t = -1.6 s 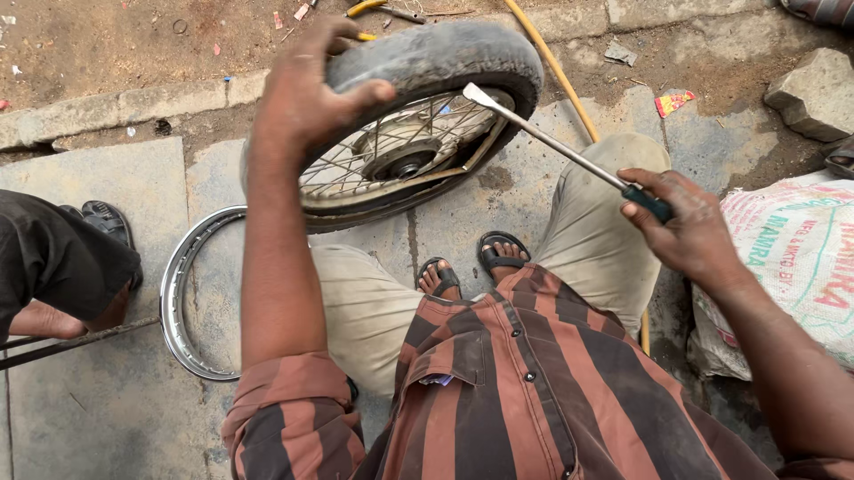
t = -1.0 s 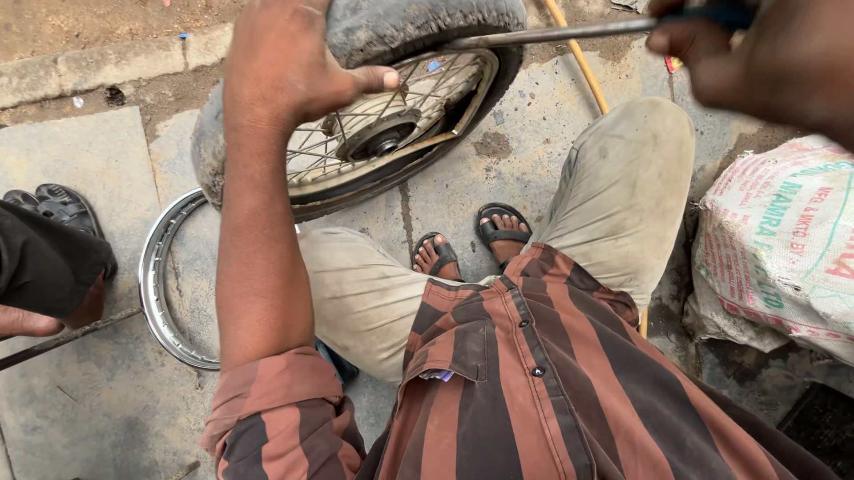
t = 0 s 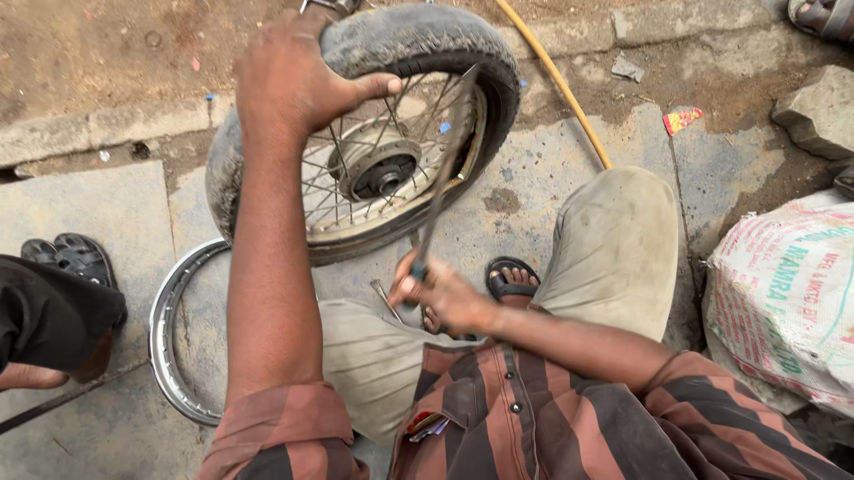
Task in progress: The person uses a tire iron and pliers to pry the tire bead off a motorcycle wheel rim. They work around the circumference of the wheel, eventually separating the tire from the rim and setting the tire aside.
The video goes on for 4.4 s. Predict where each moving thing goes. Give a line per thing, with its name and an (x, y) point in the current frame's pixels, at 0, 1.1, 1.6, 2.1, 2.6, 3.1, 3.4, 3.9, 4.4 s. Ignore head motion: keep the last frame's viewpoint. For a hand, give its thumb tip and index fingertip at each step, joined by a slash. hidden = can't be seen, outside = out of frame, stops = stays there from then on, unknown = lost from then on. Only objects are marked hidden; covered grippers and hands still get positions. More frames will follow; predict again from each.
spoked motorcycle wheel with tire: (367, 140) hidden (363, 144) (348, 132) (345, 151) (353, 167) (372, 152) (348, 136) (321, 143)
tire iron with teal handle: (443, 173) (572, 65) (547, 61) (452, 62) (388, 82) (381, 82) (382, 56) (383, 14) outside
right hand: (406, 274)/(407, 269) (554, 110)/(562, 102) (545, 86)/(539, 94) (444, 72)/(461, 61) (358, 88)/(380, 81) (351, 80)/(361, 77) unknown

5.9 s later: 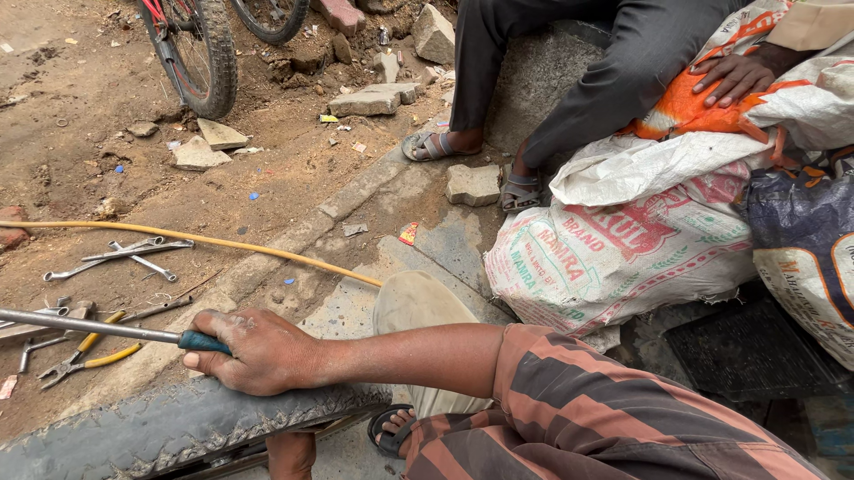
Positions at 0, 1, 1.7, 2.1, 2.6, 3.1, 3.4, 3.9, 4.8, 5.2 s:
spoked motorcycle wheel with tire: (187, 433) (187, 440) (171, 435) (167, 445) (181, 442) (164, 441) (173, 432) (184, 448) (165, 454) (187, 444)
tire iron with teal handle: (107, 328) (110, 333) (75, 311) (72, 320) (98, 321) (48, 315) (27, 319) (103, 343) (72, 337) (79, 333)
left hand: (311, 407)/(304, 394) (275, 400)/(286, 378) (295, 393)/(294, 380) (311, 407)/(308, 391) (310, 404)/(304, 386) (297, 397)/(296, 379) (309, 389)/(313, 374) (318, 391)/(325, 375) (306, 393)/(297, 375) (321, 398)/(321, 382)

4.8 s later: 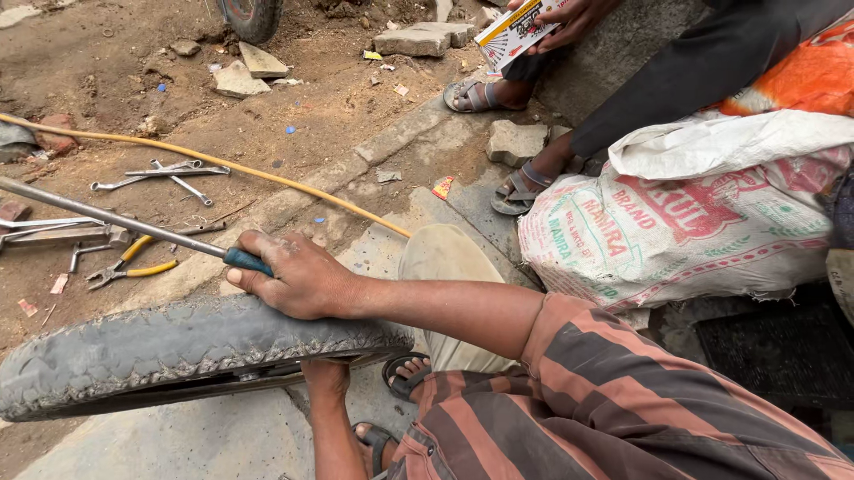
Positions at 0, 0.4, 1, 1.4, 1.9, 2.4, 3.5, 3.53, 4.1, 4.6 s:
spoked motorcycle wheel with tire: (200, 357) (220, 353) (238, 349) (217, 357) (237, 337) (227, 343) (198, 350) (195, 345) (188, 367) (164, 354)
tire iron with teal handle: (133, 224) (149, 216) (190, 218) (137, 223) (305, 243) hidden (332, 307) stops
left hand: (330, 328)/(322, 311) (342, 336)/(344, 321) (349, 319)/(360, 327) (344, 328)/(347, 315) (345, 339)/(345, 323) (335, 342)/(333, 326) (325, 351)/(309, 332) (325, 354)/(305, 332) (321, 357)/(307, 337) (308, 363)/(293, 333)
right hand: (230, 276)/(244, 257) (238, 276)/(252, 259) (252, 270)/(271, 264) (236, 274)/(256, 261) (297, 220)/(288, 232) (322, 223)/(343, 204) (323, 350)/(285, 274) (317, 366)/(281, 284) (316, 390)/(281, 304) (304, 387)/(273, 300)

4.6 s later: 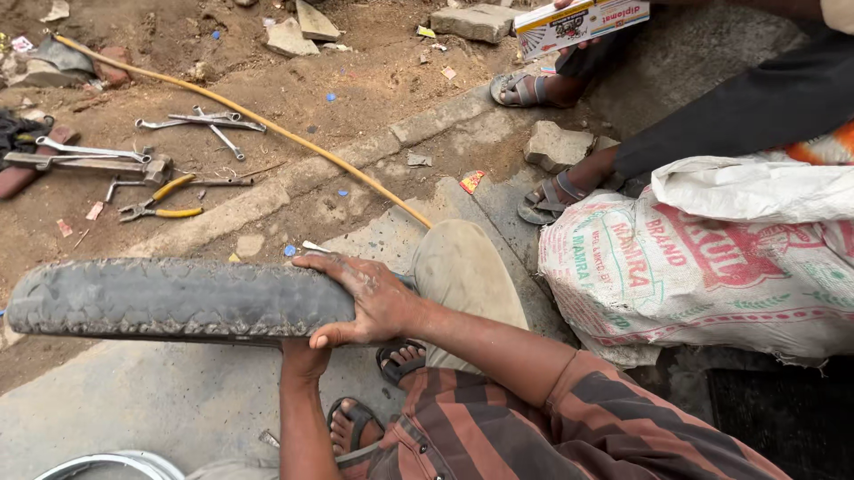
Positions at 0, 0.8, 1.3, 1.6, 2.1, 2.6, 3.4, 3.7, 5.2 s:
spoked motorcycle wheel with tire: (198, 301) (194, 305) (166, 375) (191, 363) (179, 342) (177, 349) (160, 342) (158, 344) (184, 340)
left hand: (327, 332)/(317, 300) (327, 320)/(317, 304) (240, 387)/(88, 413) (234, 376)/(61, 384) (168, 340)/(12, 328) (167, 341)/(17, 324) (149, 350)/(3, 328) (152, 352)/(2, 332) (166, 355)/(42, 344)
right hand: (321, 359)/(304, 269) (312, 346)/(319, 264) (288, 332)/(274, 345) (260, 387)/(255, 400) (205, 375)/(198, 389) (208, 378)/(195, 386) (198, 381)/(196, 388) (188, 389)/(188, 396) (193, 390)/(196, 405)

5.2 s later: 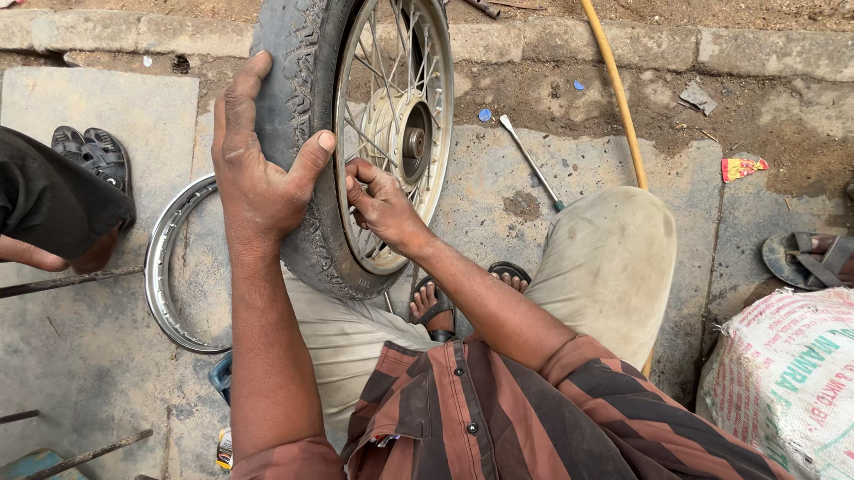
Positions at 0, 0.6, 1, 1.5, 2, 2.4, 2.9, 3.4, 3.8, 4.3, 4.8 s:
spoked motorcycle wheel with tire: (360, 133) (360, 133) (357, 136) (358, 126) (336, 142) (381, 110) (448, 129) (441, 142) (430, 147) (436, 149) (443, 147)
left hand: (342, 142)/(265, 70) (335, 142)/(264, 68) (335, 145)/(265, 69) (334, 136)/(269, 61) (306, 138)/(207, 79) (387, 41)/outside (469, 155)/(475, 164) (497, 167)/(500, 180) (504, 183)/(509, 193) (510, 200)/(515, 199) (517, 195)/(523, 194)
right hand: (346, 177)/(342, 188) (344, 181)/(337, 185) (346, 181)/(337, 185) (352, 175)/(345, 187) outside outside (454, 155)/(502, 34) (448, 181)/(479, 65) (432, 202)/(450, 89) (439, 217)/(455, 115) (447, 221)/(463, 128)

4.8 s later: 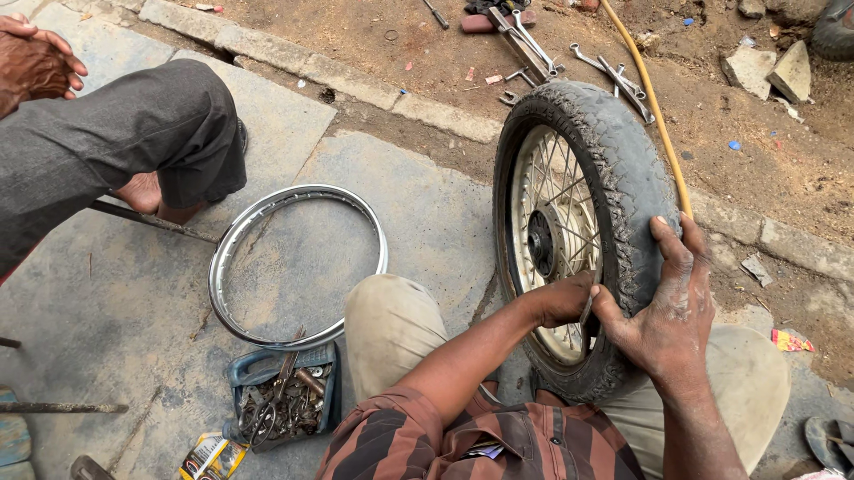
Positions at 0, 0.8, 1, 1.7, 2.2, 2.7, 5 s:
spoked motorcycle wheel with tire: (582, 240) (566, 185) (552, 168) (580, 73) (558, 101) (564, 171) hidden
yellow-handled pliers: (508, 99) (508, 99) (508, 99) (577, 133) (607, 148) hidden (499, 287)
left hand: (612, 304)/(614, 306) (614, 206)/(563, 111) (601, 156)/(561, 62) (595, 101)/(563, 49) (565, 120)/(554, 44) (559, 167)/(554, 88) unknown
right hand: (599, 292)/(662, 223) (651, 133)/(680, 114) (662, 97)/(677, 98) (552, 187)/(559, 182) (640, 162)/(632, 172) unknown

